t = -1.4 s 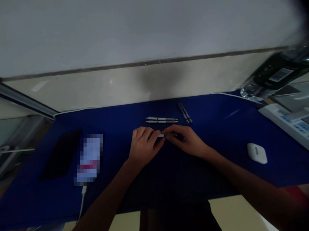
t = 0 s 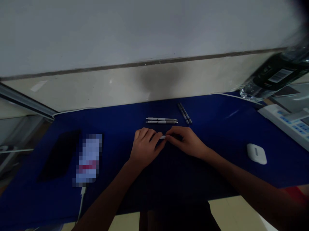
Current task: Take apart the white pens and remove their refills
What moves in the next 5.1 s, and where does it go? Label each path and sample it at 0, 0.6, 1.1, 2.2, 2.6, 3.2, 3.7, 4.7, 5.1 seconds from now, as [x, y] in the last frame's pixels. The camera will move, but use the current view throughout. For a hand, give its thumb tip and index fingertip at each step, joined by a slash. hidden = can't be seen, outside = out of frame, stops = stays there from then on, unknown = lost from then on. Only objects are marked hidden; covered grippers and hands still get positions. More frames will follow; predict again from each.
white pen barrel: [158, 137] [159, 138] [159, 138] [156, 135] [156, 135] [156, 136] [156, 137] [155, 136] [149, 134]
grey pen grip section: [170, 137] [171, 137] [171, 137] [170, 133] [170, 134] [171, 134] [170, 136] [171, 133] [175, 127]
left hand: [164, 139]/[161, 136] [165, 140]/[162, 137] [165, 140]/[162, 137] [161, 135]/[159, 133] [162, 136]/[160, 134] [163, 137]/[160, 135] [163, 137]/[160, 136] [163, 137]/[159, 136] [155, 133]/[152, 138]
right hand: [167, 137]/[165, 138] [166, 137]/[166, 138] [169, 136]/[167, 138] [168, 138]/[168, 131] [168, 138]/[166, 132] [167, 138]/[166, 134] [167, 140]/[166, 134] [168, 134]/[166, 134] [172, 130]/[169, 128]

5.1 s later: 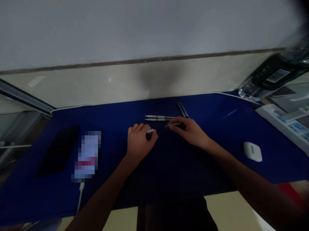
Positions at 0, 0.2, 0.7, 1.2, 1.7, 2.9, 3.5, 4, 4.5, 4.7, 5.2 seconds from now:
grey pen grip section: [174, 124] [180, 118] stops
right hand: [171, 127]/[168, 126] [178, 119]/[175, 120] [182, 117]/[181, 116] [179, 117]/[178, 117] [174, 120]/[172, 136] [173, 124]/[173, 128] [172, 125]/[172, 126] [173, 125]/[172, 127] [172, 126]/[172, 127] [173, 124]/[174, 131] [173, 124]/[174, 131]

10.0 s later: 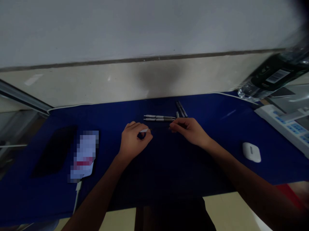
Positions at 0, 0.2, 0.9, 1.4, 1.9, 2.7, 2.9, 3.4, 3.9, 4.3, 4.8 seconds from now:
white pen barrel: [143, 131] [143, 130] [143, 131] [143, 131] [143, 131] [150, 135] [147, 132] stops
grey pen grip section: [177, 116] [177, 116] [177, 116] [177, 116] [177, 116] [177, 116] [177, 116] [177, 116] [178, 117] [174, 121] [170, 124]
left hand: [148, 130]/[148, 134] [148, 130]/[148, 134] [148, 129]/[148, 134] [148, 129]/[149, 133] [148, 130]/[149, 134] [159, 135]/[157, 137] [155, 132]/[153, 135] [153, 129]/[151, 133] stops
right hand: [171, 125]/[170, 130] [171, 127]/[170, 127] [170, 127]/[170, 128] [171, 128]/[170, 126] [170, 127]/[170, 128] [165, 132]/[167, 136] [176, 119]/[176, 122] [176, 123]/[180, 120] [179, 122]/[177, 121] [180, 121]/[175, 120] [176, 122]/[171, 121]

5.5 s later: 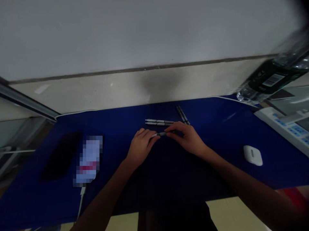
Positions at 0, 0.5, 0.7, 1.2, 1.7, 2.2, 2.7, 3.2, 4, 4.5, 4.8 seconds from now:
right hand: [168, 135]/[165, 132] [170, 131]/[167, 129] [172, 128]/[169, 127] [170, 130]/[166, 130] [168, 133]/[166, 132] [167, 137]/[165, 129] [166, 138]/[166, 135] [166, 138]/[166, 136] [166, 138]/[166, 137] [167, 136]/[169, 139] [166, 137]/[168, 138]

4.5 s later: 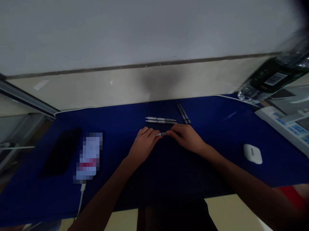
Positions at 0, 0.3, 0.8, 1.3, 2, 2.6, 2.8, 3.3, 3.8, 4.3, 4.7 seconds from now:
white pen barrel: [153, 135] [153, 135] [153, 134] [154, 134] [157, 135] [161, 129] [165, 136] [173, 134] [200, 121] [192, 117] [193, 120]
grey pen grip section: [166, 133] [166, 133] [166, 133] [167, 133] [168, 134] hidden hidden hidden [182, 132] [178, 134] [176, 135]
right hand: [167, 133]/[169, 136] [167, 134]/[168, 136] [166, 135]/[169, 137] [168, 130]/[175, 142] [167, 136]/[166, 135] [172, 128]/[169, 125] [165, 139]/[163, 133] [165, 141]/[176, 137] [211, 112]/[197, 136] [203, 107]/[196, 124] [206, 108]/[198, 125]

